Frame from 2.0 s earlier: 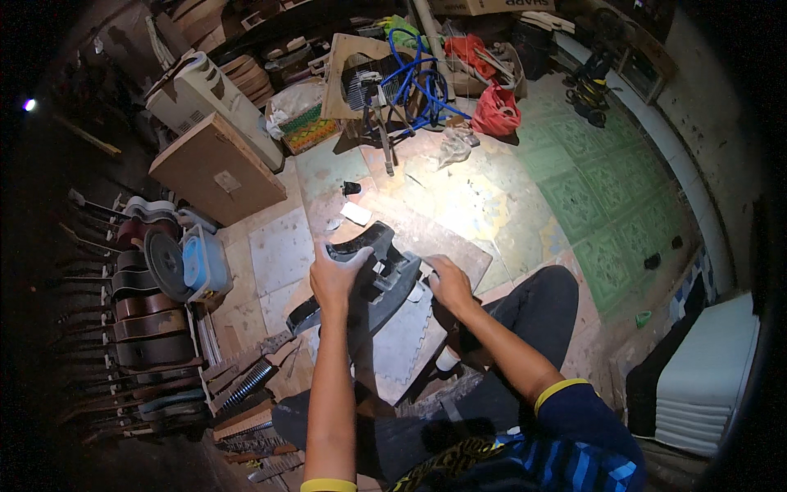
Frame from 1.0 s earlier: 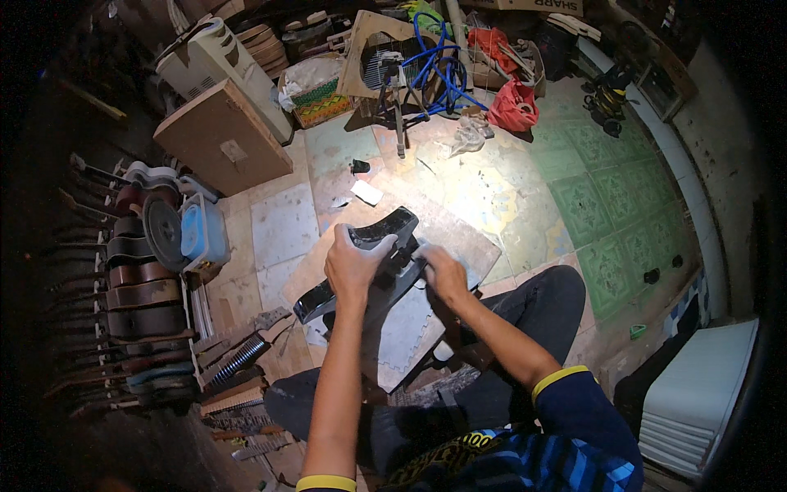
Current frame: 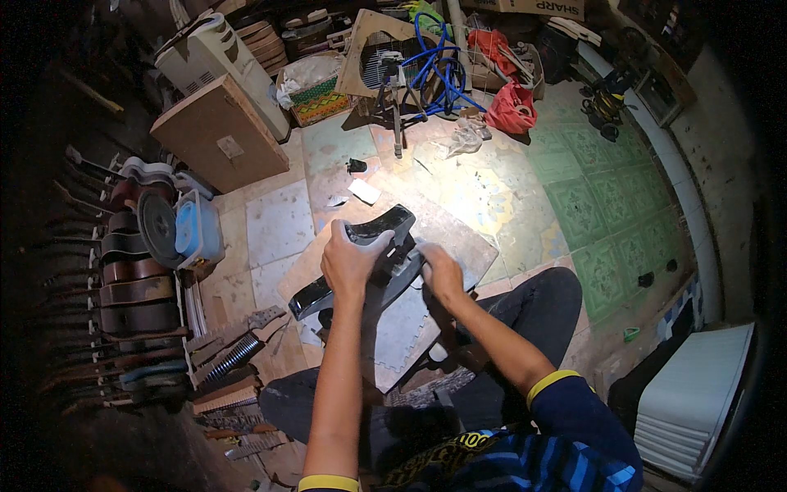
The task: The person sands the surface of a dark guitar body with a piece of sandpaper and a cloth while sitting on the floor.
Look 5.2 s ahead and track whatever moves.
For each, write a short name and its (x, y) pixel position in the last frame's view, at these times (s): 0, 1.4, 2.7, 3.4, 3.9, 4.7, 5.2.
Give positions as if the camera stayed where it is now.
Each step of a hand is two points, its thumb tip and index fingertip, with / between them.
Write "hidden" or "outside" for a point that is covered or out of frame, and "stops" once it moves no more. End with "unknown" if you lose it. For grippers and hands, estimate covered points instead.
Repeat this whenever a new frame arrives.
small piece of sandpaper: (422, 251) (437, 268) (407, 289) (435, 255) (418, 253) (427, 248) (421, 252)
right hand: (426, 264)/(418, 245) (450, 275)/(452, 267) (393, 293)/(395, 285) (438, 261)/(434, 246) (430, 263)/(419, 253) stops

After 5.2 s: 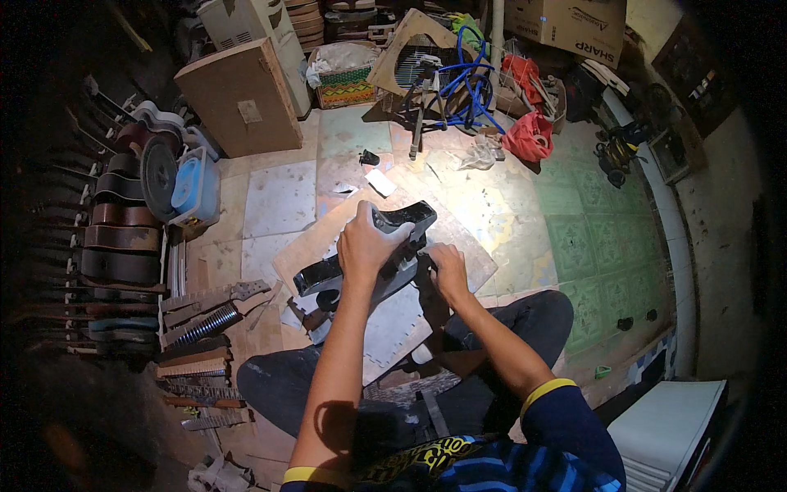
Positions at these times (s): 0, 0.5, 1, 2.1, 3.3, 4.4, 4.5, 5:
right hand: (438, 262)/(429, 250) (435, 260)/(425, 250) (437, 261)/(430, 247) (434, 260)/(427, 248) (440, 251)/(434, 257) (424, 246)/(426, 251) stops

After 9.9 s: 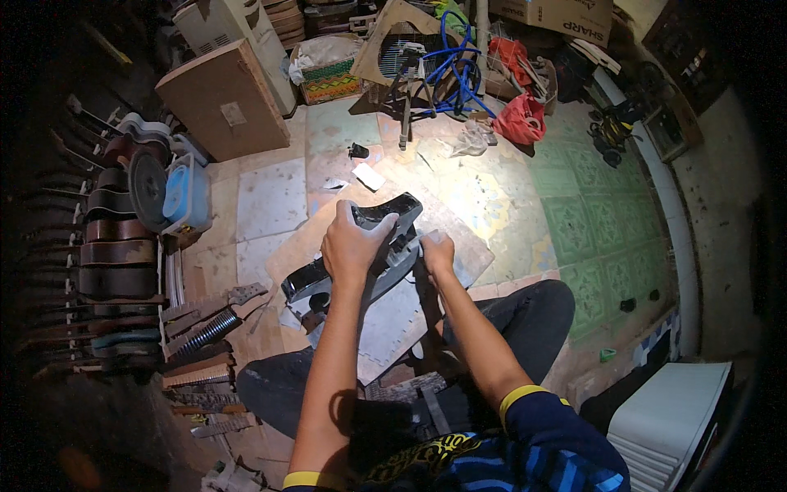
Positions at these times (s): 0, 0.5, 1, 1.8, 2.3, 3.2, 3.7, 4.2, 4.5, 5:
small piece of sandpaper: (422, 242) (433, 238) (423, 226) (420, 241) (428, 238) (420, 239) (417, 241) (430, 238) (418, 241) (415, 243)
right hand: (415, 239)/(417, 240) (429, 231)/(431, 235) (415, 229)/(426, 229) (419, 241)/(423, 243) (421, 240)/(424, 239) (416, 241)/(423, 240) (419, 240)/(424, 239) stops

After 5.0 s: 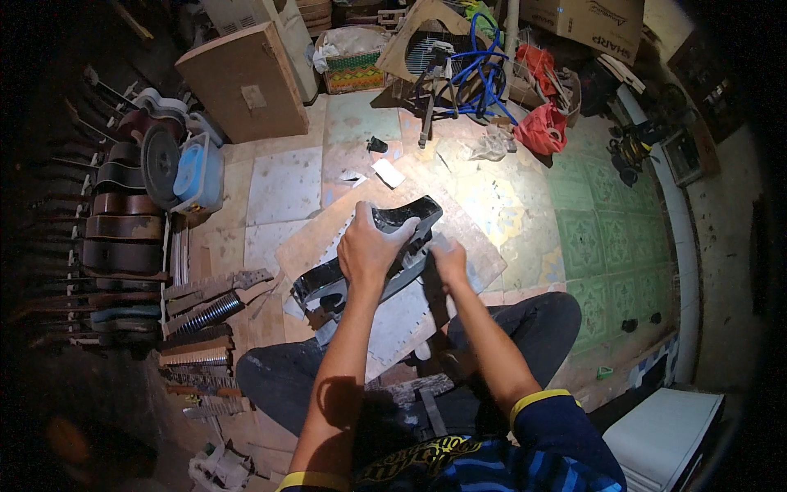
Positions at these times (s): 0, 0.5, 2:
left hand: (420, 220)/(378, 217) (417, 222)/(376, 216) (410, 238)/(372, 215)
right hand: (441, 241)/(447, 241) (431, 276)/(430, 246) (432, 236)/(442, 239)

